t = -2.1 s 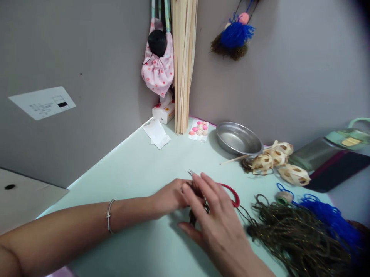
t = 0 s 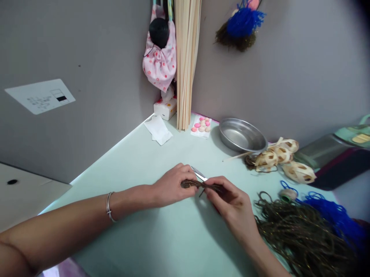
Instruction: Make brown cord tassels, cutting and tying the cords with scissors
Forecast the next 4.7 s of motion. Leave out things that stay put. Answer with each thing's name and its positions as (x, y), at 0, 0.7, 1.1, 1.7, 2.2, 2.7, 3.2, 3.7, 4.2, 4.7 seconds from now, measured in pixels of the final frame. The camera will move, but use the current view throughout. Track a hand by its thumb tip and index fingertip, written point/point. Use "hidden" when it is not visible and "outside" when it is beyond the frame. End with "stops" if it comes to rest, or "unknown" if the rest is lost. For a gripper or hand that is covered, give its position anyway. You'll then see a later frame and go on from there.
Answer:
brown cord tassel: (202, 185) (200, 185) (204, 188) (195, 192) (194, 193) (194, 195) (190, 199) stops
left hand: (195, 189)/(198, 190) (202, 188)/(199, 185) (199, 177)/(196, 180) (203, 183)/(199, 183) (203, 181)/(199, 185) (205, 185)/(201, 186) (204, 189)/(200, 189) (207, 189)/(201, 191) (205, 187)/(199, 188) (205, 185)/(199, 187)
right hand: (206, 187)/(204, 185) (202, 189)/(204, 180) (199, 190)/(200, 184) (206, 185)/(203, 187) (217, 176)/(208, 182) (206, 184)/(205, 193) (202, 188)/(204, 191) (206, 182)/(206, 202) (201, 187)/(200, 191) (200, 189)/(204, 193)

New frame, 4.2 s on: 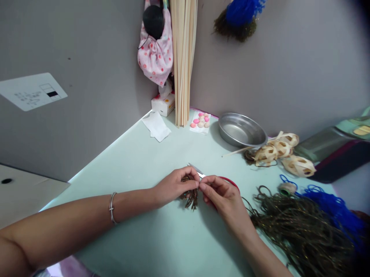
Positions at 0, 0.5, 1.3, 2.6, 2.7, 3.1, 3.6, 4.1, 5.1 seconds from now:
brown cord tassel: (191, 193) (190, 192) (191, 184) (188, 195) (189, 197) (183, 196) (183, 195) (186, 198) (190, 190)
left hand: (203, 183)/(198, 183) (204, 181)/(198, 182) (198, 165)/(195, 173) (204, 179)/(197, 186) (204, 181)/(198, 188) (200, 173)/(195, 182) (199, 171)/(196, 178) (205, 181)/(198, 186) (203, 173)/(200, 184)
right hand: (199, 182)/(199, 186) (198, 185)/(203, 189) (196, 185)/(199, 188) (206, 177)/(203, 191) (202, 179)/(203, 192) (200, 181)/(200, 183) (199, 182)/(197, 184) (204, 179)/(204, 184) (209, 176)/(203, 183)

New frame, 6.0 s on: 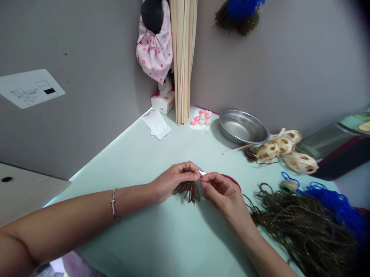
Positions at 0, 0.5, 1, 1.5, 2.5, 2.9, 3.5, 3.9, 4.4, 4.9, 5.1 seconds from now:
brown cord tassel: (189, 187) (191, 182) (192, 187) (191, 189) (193, 186) (193, 185) (192, 186) (192, 192) (194, 196) (195, 201) (196, 199)
left hand: (201, 177)/(198, 177) (200, 168)/(196, 170) (204, 176)/(199, 178) (205, 177)/(200, 181) (205, 174)/(199, 178) (203, 173)/(199, 177) (201, 173)/(194, 176) (205, 179)/(197, 181) (207, 186)/(199, 187) (210, 194)/(205, 194) (210, 189)/(205, 192)
right hand: (200, 181)/(201, 182) (200, 180)/(202, 183) (202, 180)/(203, 182) (204, 175)/(205, 189) (203, 178)/(203, 182) (200, 179)/(202, 182) (210, 176)/(209, 178) (200, 181)/(203, 186) (218, 172)/(217, 172) (210, 173)/(210, 176) (213, 172)/(210, 174)

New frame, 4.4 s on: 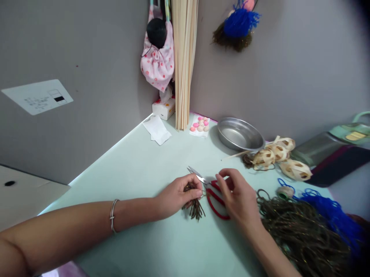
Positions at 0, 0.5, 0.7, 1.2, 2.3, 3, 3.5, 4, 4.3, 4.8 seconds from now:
brown cord tassel: (194, 202) (195, 207) (196, 205) (194, 196) (192, 197) (191, 195) (191, 196) (192, 195) (191, 194) (192, 197)
left hand: (207, 192)/(199, 193) (210, 200)/(204, 200) (209, 195)/(205, 198) (204, 187)/(201, 187) (206, 189)/(199, 189) (205, 184)/(199, 186) (204, 186)/(198, 188) (205, 186)/(199, 188) (204, 185)/(198, 187) (204, 188)/(198, 189)
right hand: (217, 179)/(216, 179) (210, 179)/(210, 183) (212, 178)/(209, 180) (205, 183)/(206, 189) (200, 188)/(204, 187) (203, 183)/(206, 201) (199, 188)/(199, 192) (203, 183)/(203, 189) (203, 183)/(207, 202) (200, 188)/(201, 191)

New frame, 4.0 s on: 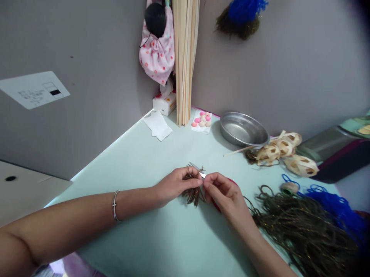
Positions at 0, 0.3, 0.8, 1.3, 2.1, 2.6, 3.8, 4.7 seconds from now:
left hand: (206, 181)/(201, 183) (205, 180)/(199, 182) (206, 184)/(199, 184) (204, 174)/(199, 179) (205, 177)/(196, 180) (203, 176)/(195, 180) (205, 176)/(198, 181) (203, 180)/(198, 182)
right hand: (205, 179)/(204, 185) (204, 179)/(208, 197) (201, 184)/(202, 186) (202, 183)/(204, 188) (209, 180)/(206, 178) (210, 188)/(199, 180) (207, 179)/(206, 181) (205, 181)/(208, 184)

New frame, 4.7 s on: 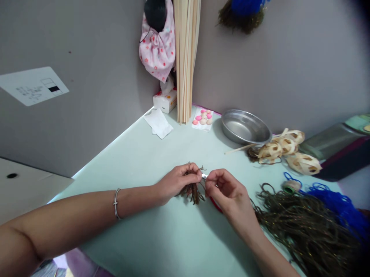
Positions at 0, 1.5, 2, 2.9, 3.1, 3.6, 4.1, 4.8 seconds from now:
brown cord tassel: (193, 188) (193, 189) (193, 184) (196, 184) (196, 195) (193, 183) (191, 181) (195, 187)
left hand: (204, 177)/(199, 179) (206, 178)/(200, 179) (202, 173)/(198, 176) (208, 185)/(209, 170) (211, 189)/(207, 187) (207, 178)/(202, 176) (204, 171)/(199, 173) (208, 182)/(202, 181)
right hand: (206, 179)/(209, 181) (205, 178)/(203, 183) (200, 181)/(202, 185) (211, 175)/(210, 178) (215, 173)/(212, 172) (206, 179)/(204, 184) (205, 179)/(204, 186) (204, 180)/(204, 180)

